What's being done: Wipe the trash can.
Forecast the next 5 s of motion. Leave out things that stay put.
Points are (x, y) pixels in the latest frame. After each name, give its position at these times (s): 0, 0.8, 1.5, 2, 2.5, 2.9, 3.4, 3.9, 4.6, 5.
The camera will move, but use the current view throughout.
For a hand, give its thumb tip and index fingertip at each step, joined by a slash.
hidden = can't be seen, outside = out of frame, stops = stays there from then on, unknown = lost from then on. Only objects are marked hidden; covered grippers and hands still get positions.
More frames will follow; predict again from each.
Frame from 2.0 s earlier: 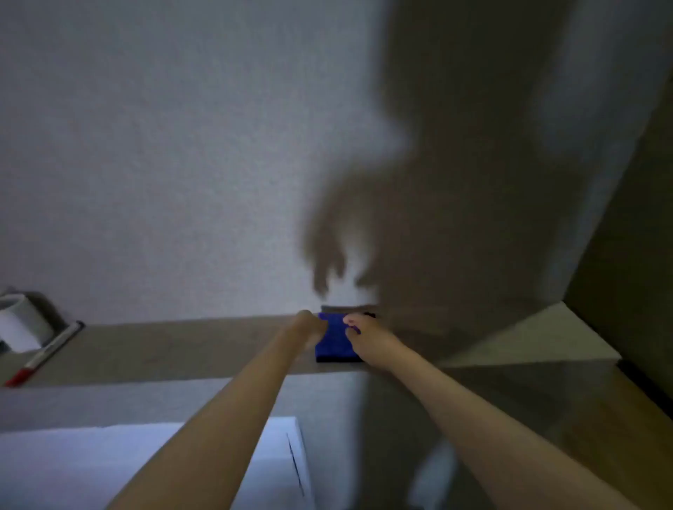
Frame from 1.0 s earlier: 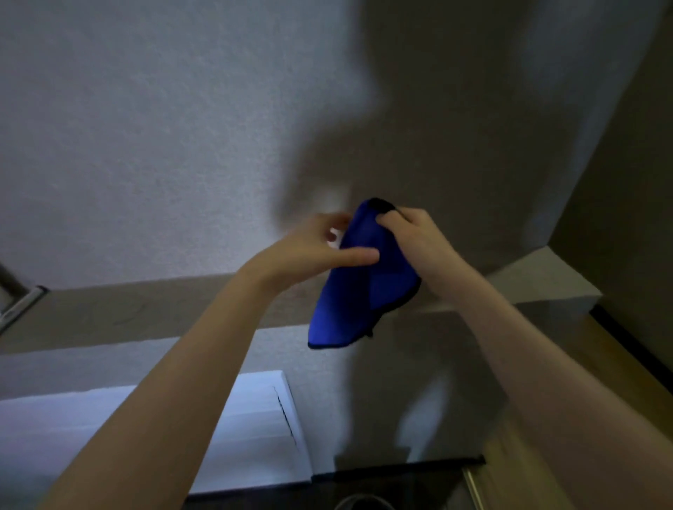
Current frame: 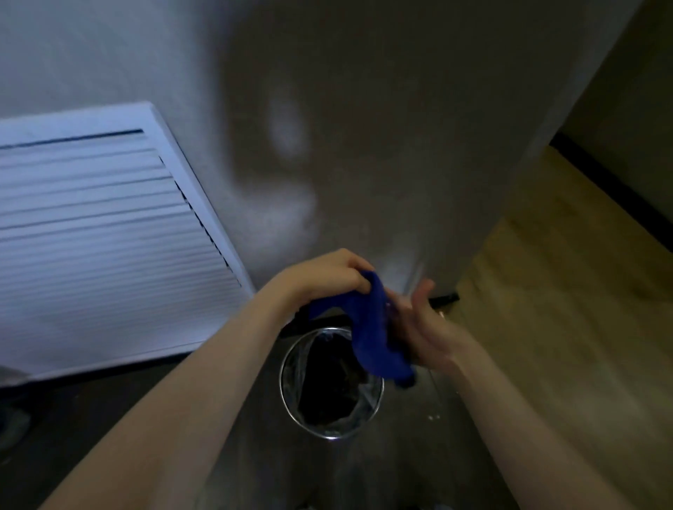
blue rag with black trim: (370, 328) (417, 384) (425, 365) (413, 352) (347, 359) (338, 369) (308, 373) (346, 362) (347, 356) (314, 360)
dark trash can with metal rim: (331, 384) (331, 384) (324, 375) (327, 391) (322, 393) (334, 406) (339, 405) stops
left hand: (366, 288)/(382, 295) (373, 385)/(366, 376) (344, 399)/(348, 408) (302, 376)/(306, 383) (291, 367)/(298, 382) (293, 376)/(297, 395) (294, 373)/(302, 383) (301, 369)/(306, 386) (301, 372)/(306, 387) (296, 387)/(303, 392)
right hand: (408, 277)/(349, 283) (409, 357)/(405, 334) (431, 336)/(422, 331) (424, 328)/(416, 330) (350, 350)/(349, 343) (334, 367)/(347, 357) (308, 405)/(301, 379) (343, 368)/(345, 359) (349, 356)/(351, 360) (309, 382)/(310, 359)

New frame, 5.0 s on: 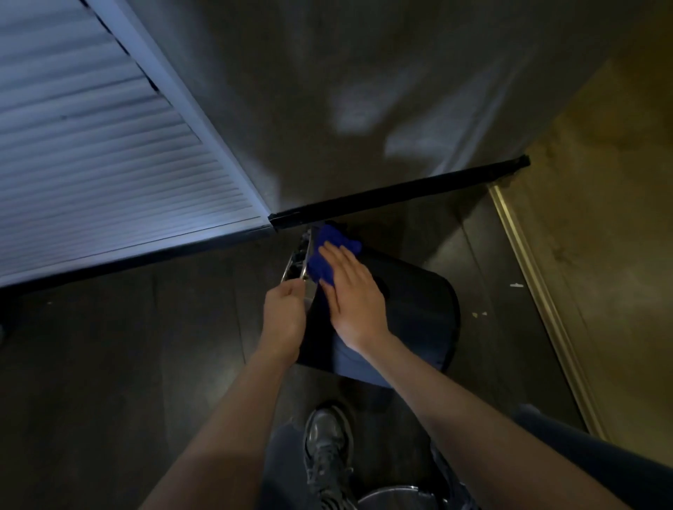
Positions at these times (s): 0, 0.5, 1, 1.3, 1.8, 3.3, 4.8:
blue rag with black trim: (329, 250) (328, 232) (350, 221) (347, 278) (431, 266) (326, 222) (437, 258)
dark trash can with metal rim: (370, 310) (365, 323) (362, 320) (370, 310) (368, 308) (377, 298) (371, 297)
left hand: (304, 288)/(315, 296) (309, 288)/(319, 306) (314, 287)/(325, 308) (305, 276)/(322, 289) (303, 266)/(319, 276) (321, 285)/(337, 287) (308, 260)/(320, 270)
right hand: (323, 281)/(322, 249) (328, 241)/(331, 229) (355, 219)/(357, 230) (340, 308)/(342, 275) (426, 271)/(431, 260) (325, 243)/(321, 216) (432, 262)/(435, 255)

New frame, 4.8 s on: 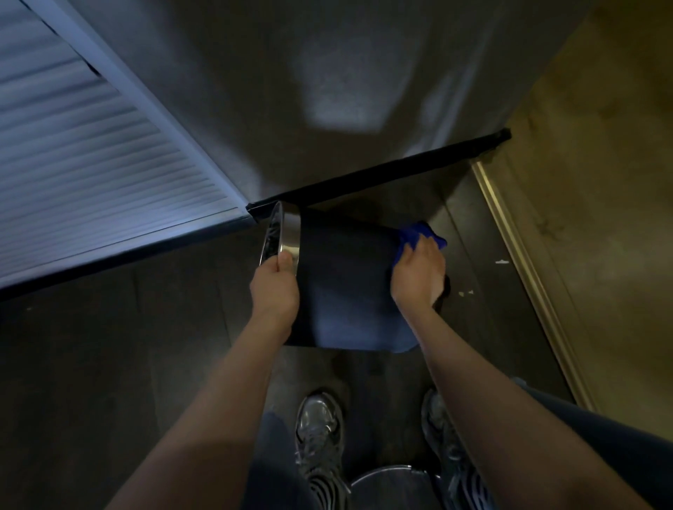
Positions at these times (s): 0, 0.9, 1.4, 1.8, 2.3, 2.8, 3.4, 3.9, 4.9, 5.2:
blue rag with black trim: (416, 239) (409, 234) (306, 222) (391, 238) (392, 195) (343, 238) (446, 244) (411, 244) (417, 247) (313, 211)
dark trash can with metal rim: (349, 282) (346, 283) (354, 283) (351, 283) (369, 288) (366, 278) (362, 266) (351, 287) (352, 286) (359, 287)
left hand: (281, 248)/(295, 258) (273, 248)/(289, 265) (277, 239)/(300, 255) (280, 249)/(298, 272) (327, 254)/(329, 287) (303, 235)/(321, 255) (317, 274)/(316, 293) (281, 257)/(297, 274) (284, 254)/(297, 274) (287, 260)/(297, 283)
right hand: (411, 243)/(415, 236) (411, 237)/(409, 233) (306, 257)/(300, 226) (396, 241)/(392, 233) (391, 204)/(380, 207) (339, 276)/(338, 238) (447, 253)/(446, 236) (417, 242)/(412, 240) (408, 251)/(409, 244) (312, 225)/(314, 204)

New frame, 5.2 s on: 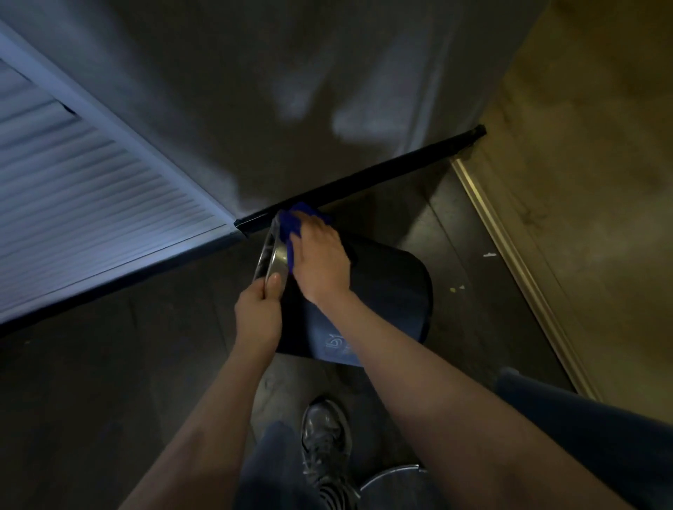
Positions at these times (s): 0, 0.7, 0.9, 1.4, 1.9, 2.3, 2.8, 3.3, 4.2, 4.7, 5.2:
blue rag with black trim: (294, 224) (364, 226) (337, 190) (331, 212) (355, 265) (368, 228) (312, 222) (352, 192) (416, 260) (312, 252) (419, 251)
dark trash can with metal rim: (345, 294) (340, 304) (345, 303) (344, 302) (345, 294) (341, 293) (343, 293) (355, 305) (350, 294) stops
left hand: (273, 274)/(284, 295) (288, 279)/(303, 295) (308, 279)/(308, 306) (302, 264)/(306, 296) (275, 264)/(289, 285) (284, 257)/(298, 277) (284, 270)/(295, 292) (320, 282)/(320, 308) (275, 259)/(292, 277) (284, 263)/(299, 276) (289, 260)/(305, 273)
right hand: (295, 238)/(296, 217) (365, 228)/(364, 227) (340, 189)/(341, 190) (333, 217)/(330, 206) (350, 289)/(353, 260) (372, 233)/(372, 234) (316, 227)/(319, 209) (354, 193)/(354, 199) (412, 272)/(422, 255) (314, 287)/(313, 252) (412, 259)/(419, 247)

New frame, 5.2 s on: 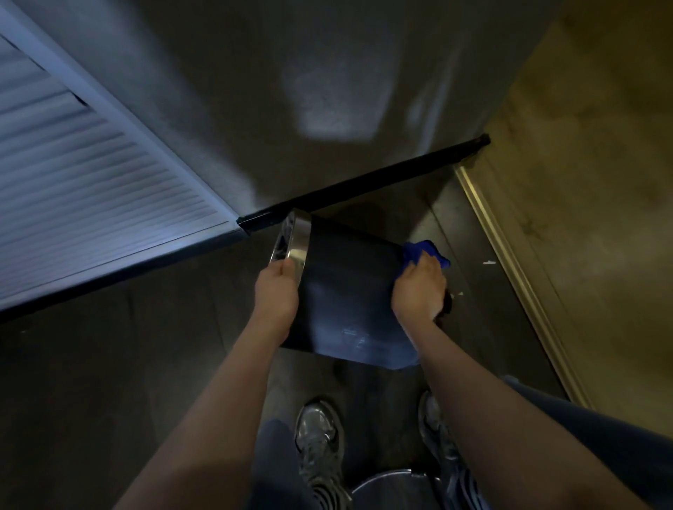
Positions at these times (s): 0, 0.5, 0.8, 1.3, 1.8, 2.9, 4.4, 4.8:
blue rag with black trim: (421, 256) (333, 257) (436, 278) (311, 228) (327, 194) (383, 239) (389, 252) (310, 218)
dark trash can with metal rim: (352, 294) (357, 291) (354, 295) (355, 295) (341, 307) (357, 289) (332, 286) (340, 280)
left hand: (292, 259)/(307, 272) (298, 248)/(316, 266) (292, 258)/(307, 274) (279, 269)/(292, 287) (299, 277)/(306, 298) (309, 288)/(315, 293) (270, 264)/(286, 269) (292, 250)/(310, 264)
right hand: (413, 264)/(420, 251) (328, 295)/(333, 257) (438, 285)/(443, 270) (314, 237)/(314, 218) (331, 193)/(327, 202) (372, 238)/(386, 223) (380, 268)/(385, 248) (303, 232)/(308, 210)

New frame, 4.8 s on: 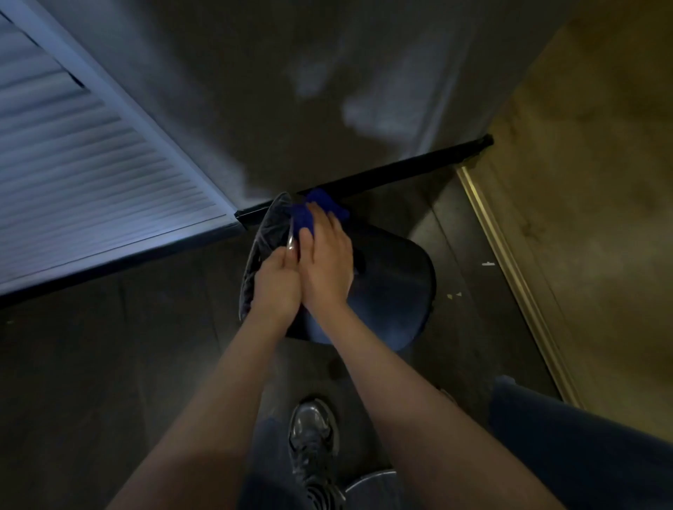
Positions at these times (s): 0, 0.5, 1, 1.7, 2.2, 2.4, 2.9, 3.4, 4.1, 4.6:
blue rag with black trim: (312, 212) (389, 231) (387, 249) (331, 200) (331, 177) (364, 199) (335, 214) (415, 247) (401, 259) (440, 244)
dark trash can with metal rim: (342, 277) (336, 278) (336, 283) (344, 282) (348, 288) (361, 292) (354, 280) (348, 279) (349, 279) (359, 266)
left hand: (293, 245)/(311, 260) (290, 246)/(302, 266) (263, 265)/(282, 276) (297, 256)/(309, 273) (319, 277)/(323, 298) (351, 292)/(355, 309) (312, 262)/(323, 276) (286, 245)/(299, 265) (285, 249)/(301, 262) (320, 273)/(322, 293)
right hand: (305, 227)/(311, 205) (388, 236)/(389, 227) (383, 258)/(387, 243) (333, 192)/(337, 191) (330, 183)/(330, 196) (356, 192)/(363, 196) (336, 204)/(339, 190) (421, 244)/(420, 257) (397, 260)/(400, 241) (441, 242)/(435, 246)

